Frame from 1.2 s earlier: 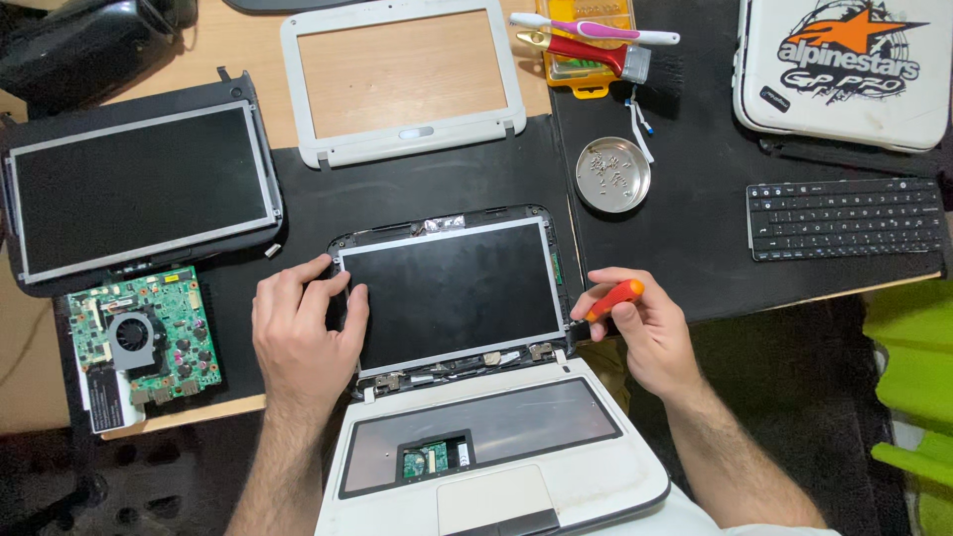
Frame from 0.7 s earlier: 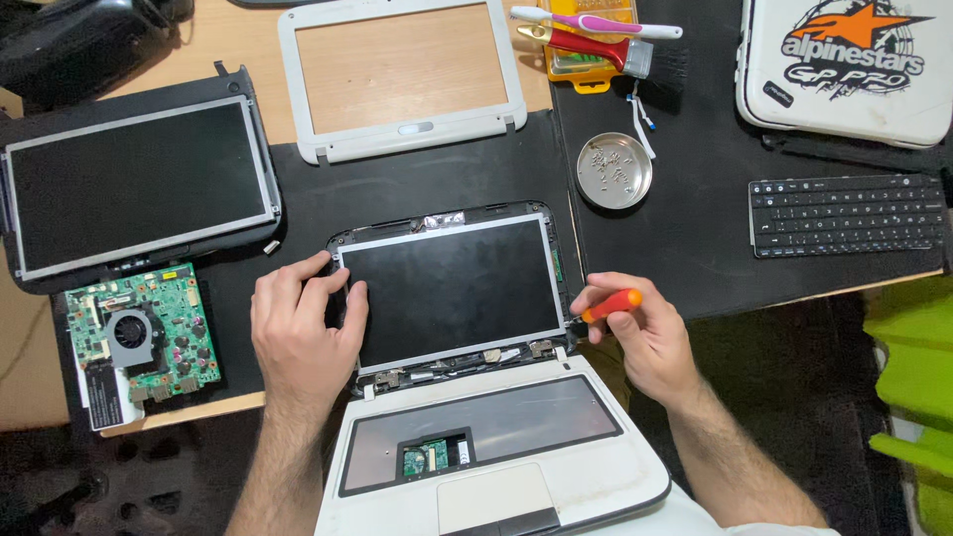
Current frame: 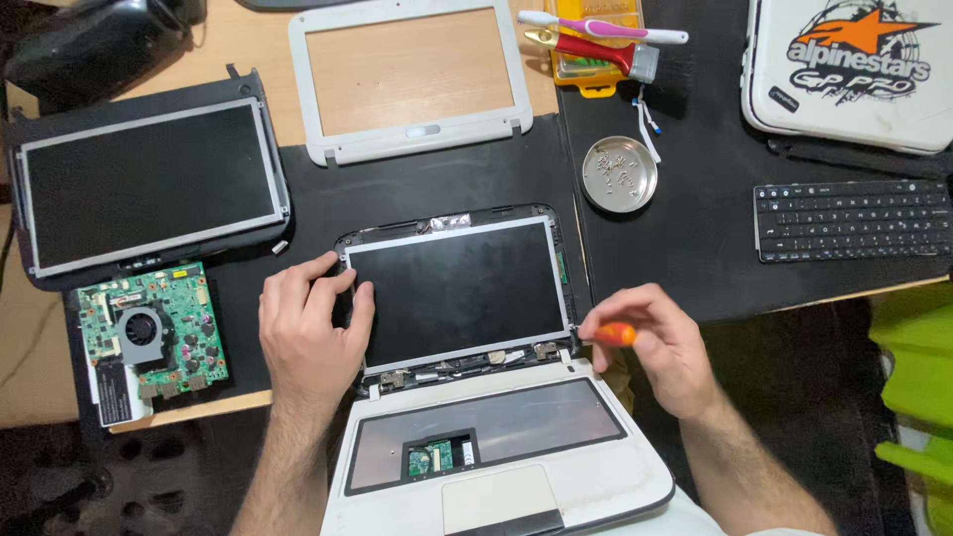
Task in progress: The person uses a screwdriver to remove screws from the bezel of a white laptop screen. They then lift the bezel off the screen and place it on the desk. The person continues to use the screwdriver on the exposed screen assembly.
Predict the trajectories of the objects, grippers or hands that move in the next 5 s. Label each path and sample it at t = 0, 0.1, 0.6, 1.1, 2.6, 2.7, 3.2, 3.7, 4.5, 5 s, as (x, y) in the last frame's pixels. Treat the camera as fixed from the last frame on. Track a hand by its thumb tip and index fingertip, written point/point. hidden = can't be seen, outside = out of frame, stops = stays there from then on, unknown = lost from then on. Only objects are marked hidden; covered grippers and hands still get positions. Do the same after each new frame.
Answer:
red and orange screwdriver: (610, 335) (612, 335) (610, 325) (614, 320) (621, 280) (621, 279) (630, 274) (710, 181) (468, 311) (347, 329)
left hand: (362, 282)/(352, 279) (362, 283)/(351, 280) (362, 284)/(351, 279) (361, 282)/(353, 280) (361, 281)/(352, 277) (360, 282)/(351, 278) (362, 282)/(351, 279) (360, 285)/(348, 280) (313, 312)/(338, 283) (344, 375)/(341, 301)
right hand: (638, 333)/(599, 313) (623, 349)/(618, 321) (635, 320)/(588, 310) (623, 329)/(620, 303) (601, 288)/(618, 266) (601, 286)/(617, 266) (620, 271)/(633, 255) (669, 175)/(727, 176) (450, 333)/(443, 310) (343, 353)/(335, 327)

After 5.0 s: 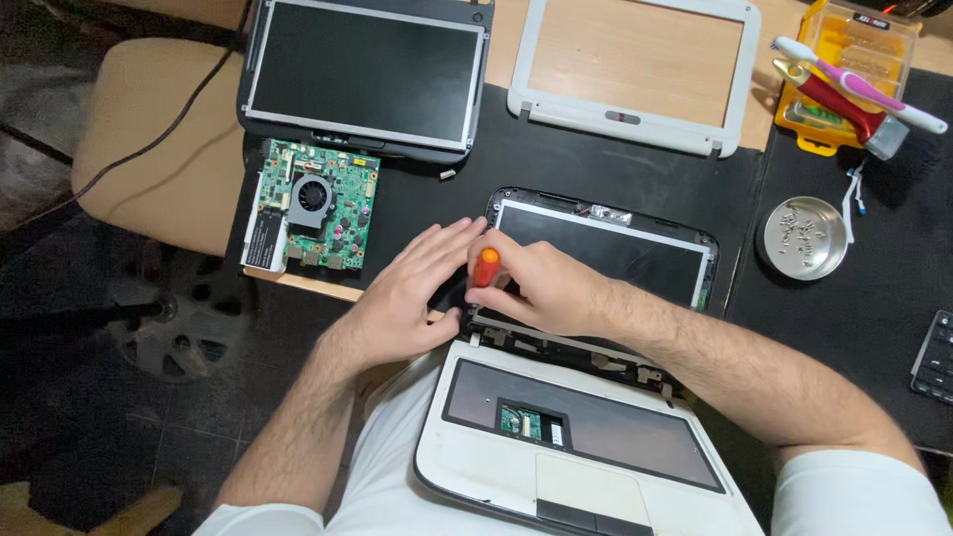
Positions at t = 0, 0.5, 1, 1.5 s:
red and orange screwdriver: (484, 272) (476, 302) (471, 308) (464, 316)
left hand: (458, 313)/(489, 244) (464, 319)/(489, 249) (479, 328)/(490, 249) (471, 321)/(494, 252)
right hand: (473, 292)/(474, 266) (468, 315)/(463, 295) (465, 333)/(438, 337) (469, 313)/(440, 320)

